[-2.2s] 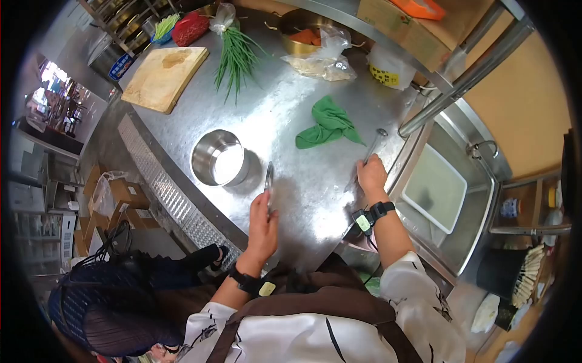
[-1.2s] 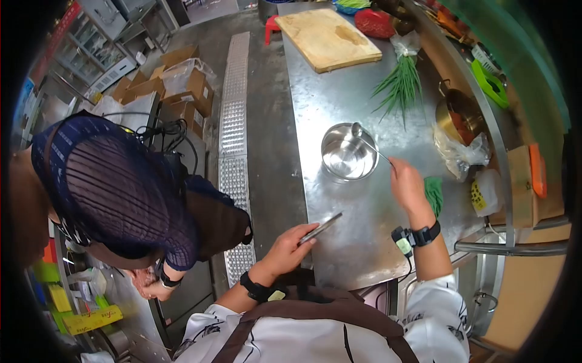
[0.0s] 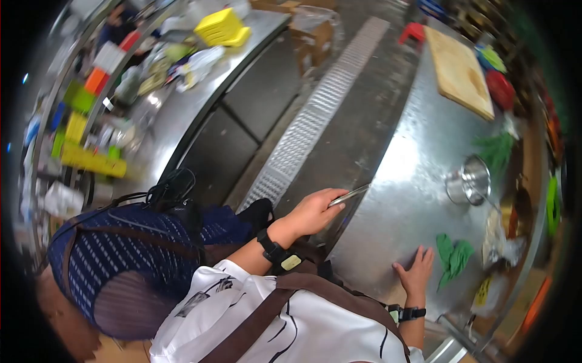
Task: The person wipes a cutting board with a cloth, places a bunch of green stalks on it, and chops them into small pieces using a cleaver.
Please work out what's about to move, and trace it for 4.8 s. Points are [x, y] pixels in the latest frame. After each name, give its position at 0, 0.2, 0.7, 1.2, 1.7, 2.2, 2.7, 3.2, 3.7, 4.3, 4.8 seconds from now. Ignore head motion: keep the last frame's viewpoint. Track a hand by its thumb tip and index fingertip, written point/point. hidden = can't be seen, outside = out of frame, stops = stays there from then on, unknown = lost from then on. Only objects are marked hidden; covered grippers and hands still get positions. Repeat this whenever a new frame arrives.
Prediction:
round steel pot lid: [348, 195] [303, 194] [363, 146] [381, 108] [414, 118] [476, 182] stops
left hand: [342, 205]/[347, 192] [299, 206]/[302, 194] [361, 145]/[364, 142] [367, 105]/[381, 102] [405, 106]/[425, 109] [442, 98]/[453, 103] [445, 116]/[452, 128] [375, 127]/[371, 141] [288, 112]/[281, 124] [284, 131]/[280, 143] [251, 107]/[245, 115]
right hand: [397, 267]/[423, 247] [392, 270]/[419, 248] [396, 267]/[426, 247] [395, 228]/[417, 228] [422, 127]/[423, 126] [475, 184]/[478, 202] [460, 191]/[454, 210] [328, 160]/[326, 147] [228, 115]/[233, 116] [174, 46]/[175, 34] [175, 34]/[176, 35]

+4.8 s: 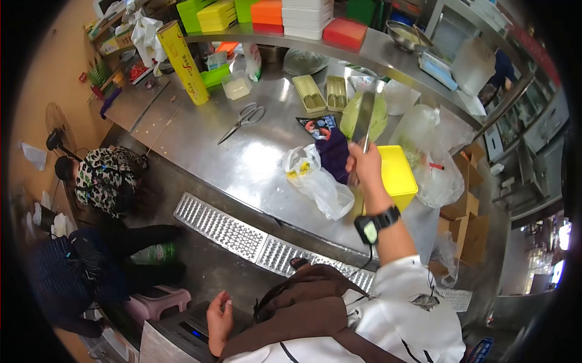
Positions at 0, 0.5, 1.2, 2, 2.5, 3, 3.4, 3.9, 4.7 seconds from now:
cleaver with wooden handle: [364, 123] [270, 183] outside outside outside outside outside outside outside
left hand: [228, 302]/[223, 293] [236, 295]/[230, 284] outside outside outside outside outside outside outside
right hand: [349, 146]/[353, 145] [305, 227]/[304, 223] outside outside outside outside outside outside outside

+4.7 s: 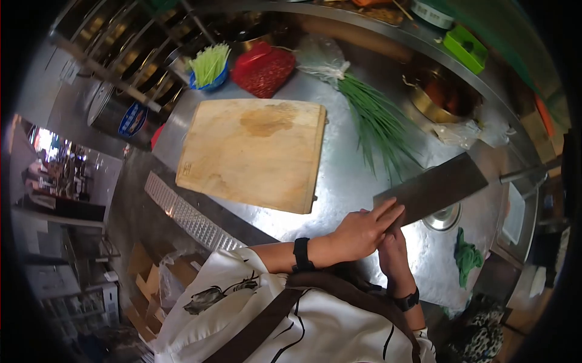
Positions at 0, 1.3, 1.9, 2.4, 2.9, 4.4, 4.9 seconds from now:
green cloth: [467, 257] [468, 254] [456, 272] [286, 141] [164, 186] [206, 182] [296, 148]
cleaver with wooden handle: [427, 192] [362, 179] stops
left hand: [380, 232]/[399, 203] [190, 156]/[178, 146] [187, 154]/[189, 152] [182, 155]/[181, 139] [170, 152]/[173, 135] [175, 144]/[183, 139] [177, 125]/[183, 120]
right hand: [388, 231]/[389, 202] [453, 266]/[476, 264] [460, 280]/[462, 274] [279, 143]/[296, 130] [173, 184]/[167, 177] [190, 189]/[187, 190] [237, 119]/[253, 99]

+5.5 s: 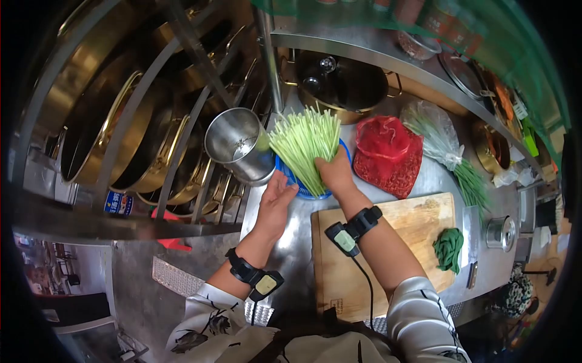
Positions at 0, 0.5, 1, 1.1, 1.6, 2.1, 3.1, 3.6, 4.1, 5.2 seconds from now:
bunch of pale green stalks: [306, 147] [304, 149] [302, 145] [299, 141] [375, 185] [394, 261] [391, 262] [389, 263] [383, 266] [381, 266]
left hand: [295, 183]/[282, 169] [310, 155]/[306, 146] [314, 151]/[304, 139] [314, 150]/[304, 138] [380, 215]/[360, 176] [385, 278]/[386, 238] [384, 288]/[399, 246] [386, 286]/[396, 244] [386, 284]/[396, 245] [387, 281]/[394, 245]
right hand: [318, 158]/[332, 144] [315, 159]/[318, 148] [310, 159]/[314, 142] [309, 160]/[314, 138] [361, 227]/[359, 209] [373, 280]/[367, 287] [399, 298]/[394, 304] [409, 241]/[404, 225] [407, 263]/[408, 240] [453, 256]/[470, 245]

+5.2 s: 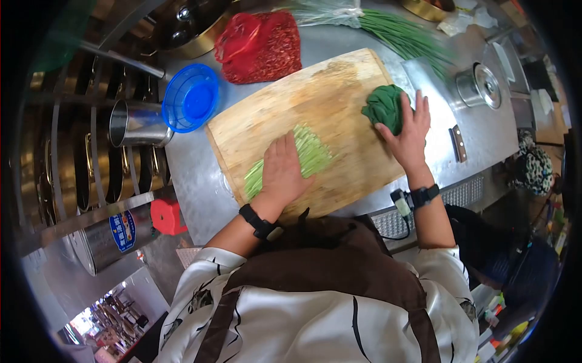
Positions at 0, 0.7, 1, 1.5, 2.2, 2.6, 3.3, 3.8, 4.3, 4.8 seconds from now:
green cloth: [385, 107] [392, 112] [402, 109] [333, 121] [334, 61] [324, 35] stops
cleaver with wooden handle: [433, 98] [433, 98] [433, 98] [433, 98] [433, 98] [429, 96] [440, 104] [353, 126] [319, 146] [336, 138]
bunch of pale green stalks: [291, 162] [286, 162] [290, 161] [290, 167] [290, 166] [294, 163] [305, 156] [303, 157] [295, 166] [297, 162]
left hand: [311, 176]/[290, 132] [315, 179]/[295, 129] [313, 176]/[293, 133] [316, 178]/[297, 133] [316, 181]/[296, 136] [319, 175]/[301, 131] [333, 175]/[313, 119] [327, 180]/[302, 129] stops
right hand: [389, 120]/[405, 97] [316, 163]/[320, 127] [351, 130]/[364, 95] [328, 140]/[323, 110] [336, 60]/[345, 38] [445, 127]/[455, 114] [459, 148]/[462, 144] [386, 179]/[383, 164] [365, 193]/[358, 179] [368, 182]/[369, 175]

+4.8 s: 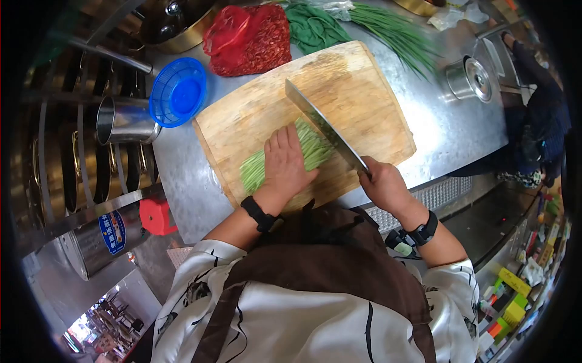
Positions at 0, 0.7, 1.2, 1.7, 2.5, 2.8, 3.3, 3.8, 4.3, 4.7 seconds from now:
cleaver with wooden handle: [327, 129] [342, 123] [347, 125] [348, 124] [350, 119] [358, 113] [348, 109] [359, 115] [330, 136] [330, 129]
bunch of pale green stalks: [287, 154] [291, 161] [294, 158] [294, 158] [289, 157] [280, 155] [267, 172] [294, 166] [291, 158] [284, 153]
left hand: [316, 170]/[291, 124] [299, 179]/[297, 178] [305, 176]/[303, 176] [312, 162]/[310, 166] [321, 175]/[304, 126] [338, 155]/[332, 146] [361, 142]/[361, 133] [323, 149]/[288, 116] [317, 178]/[296, 126] [309, 161]/[289, 121]
right hand: [361, 173]/[361, 166] [367, 167]/[370, 163] [369, 168]/[370, 163] [368, 167]/[370, 164] [373, 166]/[376, 160] [380, 157]/[383, 150] [379, 158]/[381, 151] [379, 159]/[383, 157] [355, 183]/[356, 178] [361, 175]/[364, 170]

